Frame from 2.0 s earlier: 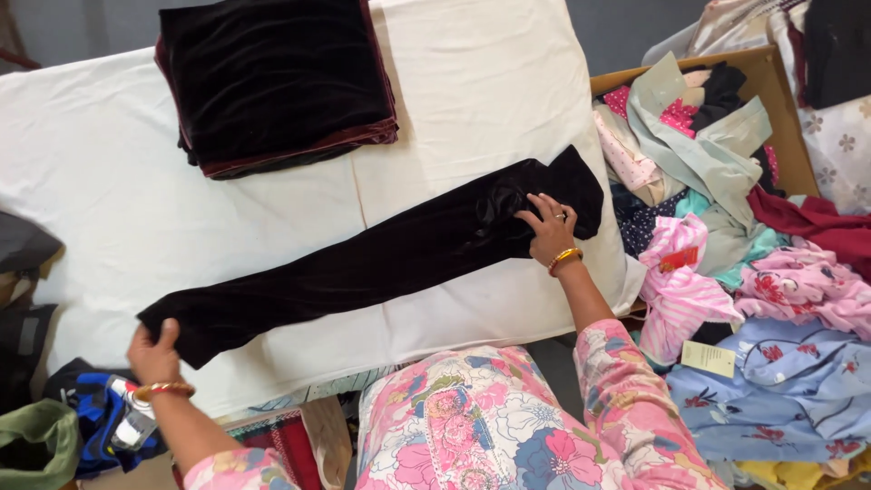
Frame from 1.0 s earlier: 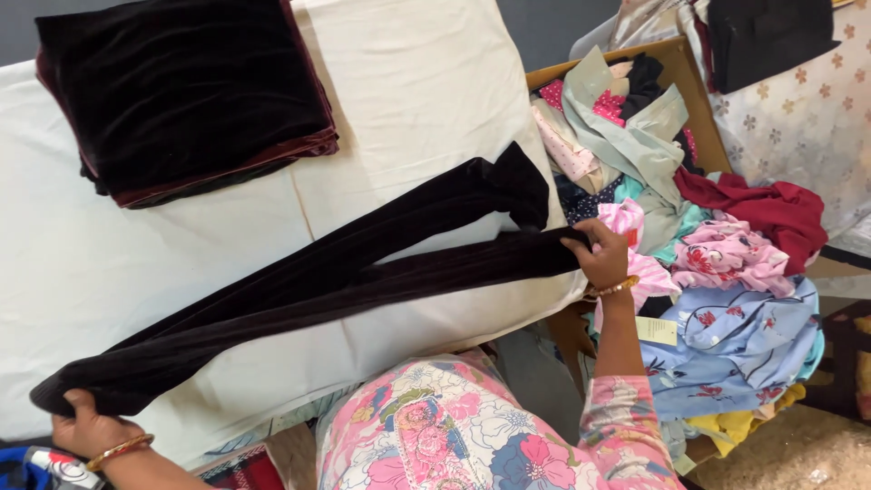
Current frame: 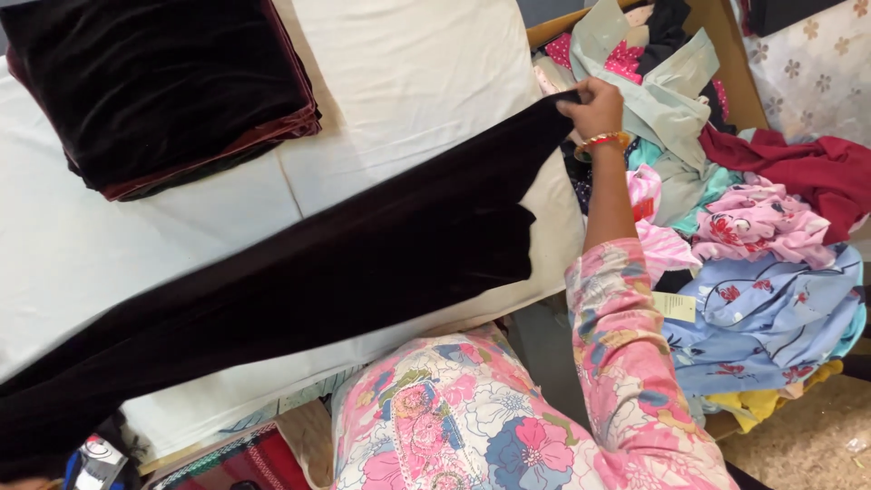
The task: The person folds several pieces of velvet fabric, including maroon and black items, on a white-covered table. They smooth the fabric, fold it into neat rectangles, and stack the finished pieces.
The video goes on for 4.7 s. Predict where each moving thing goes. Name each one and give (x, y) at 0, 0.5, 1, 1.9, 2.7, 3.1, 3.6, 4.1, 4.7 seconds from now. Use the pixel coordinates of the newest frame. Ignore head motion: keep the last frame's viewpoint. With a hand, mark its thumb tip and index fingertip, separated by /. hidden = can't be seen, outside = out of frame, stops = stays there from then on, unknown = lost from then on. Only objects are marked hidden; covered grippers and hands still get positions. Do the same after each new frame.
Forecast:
black velvet pants: (306, 283) (320, 264) (325, 273) (317, 275) (306, 280) (310, 279) (281, 258) (320, 266) (284, 225)
right hand: (562, 106)/(571, 94) (540, 237)/(541, 231) (527, 233)/(523, 240) (566, 193)/(564, 176) (486, 131)/(497, 106) (484, 142)/(487, 119) (568, 97)/(592, 72) (649, 105)/(656, 70) (635, 113)/(619, 111)

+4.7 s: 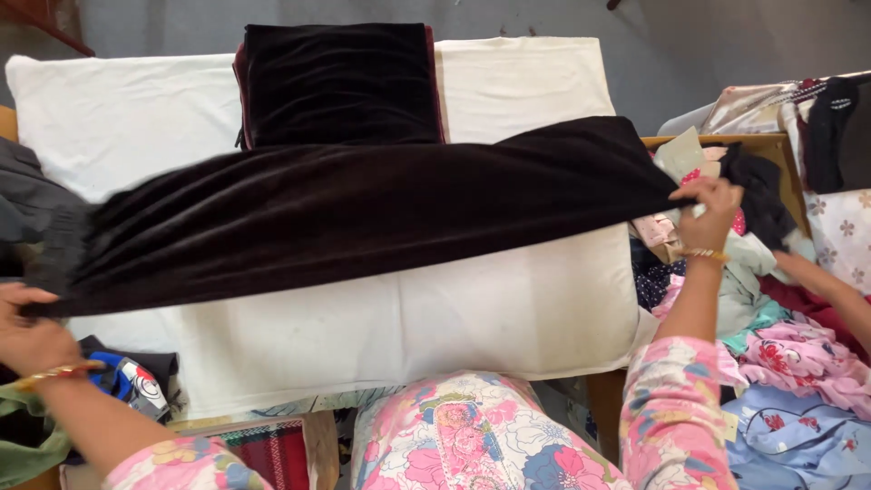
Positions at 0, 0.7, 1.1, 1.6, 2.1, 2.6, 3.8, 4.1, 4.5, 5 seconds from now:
black velvet pants: (374, 215) (402, 243) (406, 252) (409, 245) (406, 248) (392, 254) (395, 256) (395, 256) (395, 256) (384, 251)
left hand: (63, 317)/(47, 302) (203, 334)/(176, 357) (192, 355)/(140, 371) (226, 346)/(188, 359) (220, 335)/(211, 348) (204, 358)/(171, 370) (409, 257)/(410, 228) (321, 250)/(299, 223) (284, 267)/(251, 254) (198, 307)/(160, 316)
right hand: (687, 206)/(675, 201) (607, 236)/(632, 239) (620, 244)/(641, 232) (604, 247)/(625, 230) (597, 249)/(615, 234) (597, 247)/(617, 231) (444, 252)/(438, 220) (536, 207)/(551, 175) (540, 199)/(555, 170) (397, 302)/(384, 276)

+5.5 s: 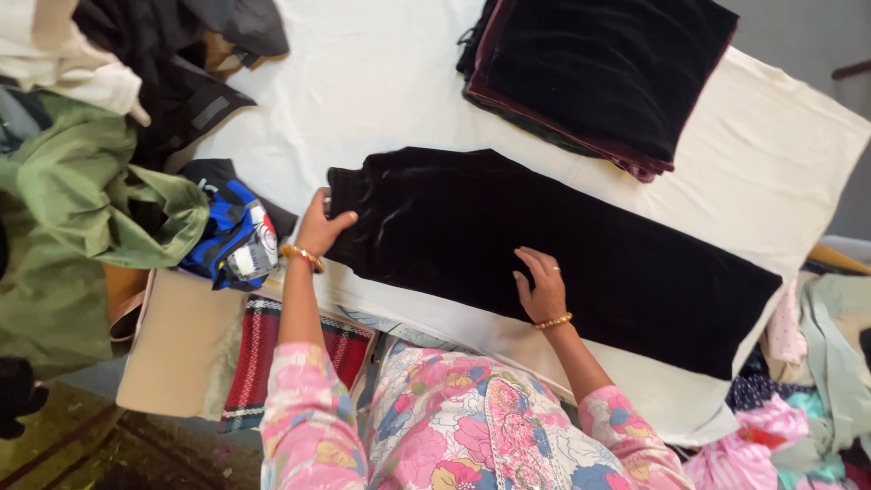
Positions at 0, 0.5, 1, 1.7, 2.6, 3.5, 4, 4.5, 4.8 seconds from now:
black velvet pants: (544, 249) (579, 259) (593, 269) (596, 285) (525, 243) (480, 222) (484, 212) (481, 227) (479, 229)
left hand: (354, 215)/(341, 193) (483, 265)/(472, 246) (490, 267)/(481, 236) (509, 281)/(504, 253) (474, 254)/(482, 246) (437, 261)/(426, 225) (398, 251)/(390, 224) (417, 234)/(395, 211) (406, 234)/(393, 215)
right hand: (518, 273)/(519, 251) (498, 243)/(503, 233) (490, 245)/(504, 245) (708, 324)/(714, 321) (567, 272)/(603, 243) (454, 180)/(436, 176) (427, 183)/(414, 152) (536, 270)/(568, 251) (544, 266)/(555, 257)

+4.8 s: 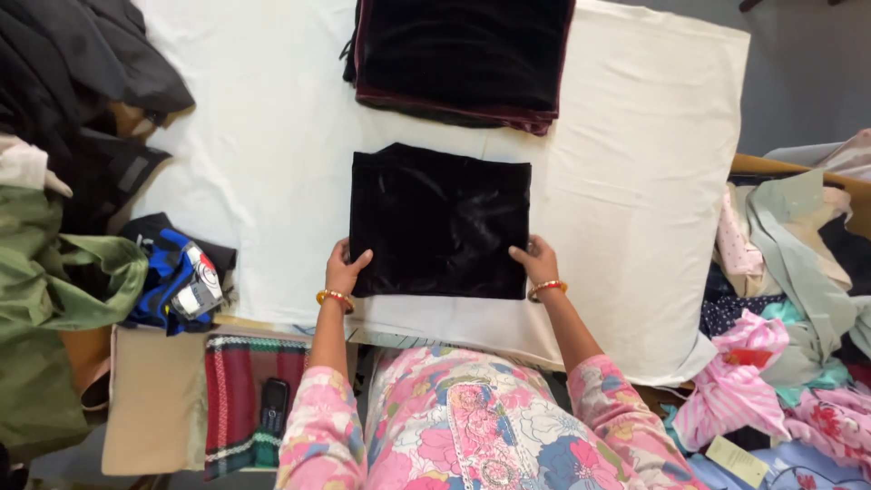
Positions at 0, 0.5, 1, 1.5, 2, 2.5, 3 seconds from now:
black velvet pants: (441, 225) (451, 244) outside (496, 12) (493, 19) stops
left hand: (369, 248)/(354, 233) (365, 248)/(373, 219) outside (391, 48)/outside (511, 39)/outside (502, 40)/outside (380, 139)/(353, 107)
right hand: (512, 243)/(521, 232) (538, 253)/(532, 216) (646, 67)/(664, 7) (576, 81)/(597, 52) (505, 57)/(523, 12) (498, 57)/(512, 15) (568, 194)/(591, 168)

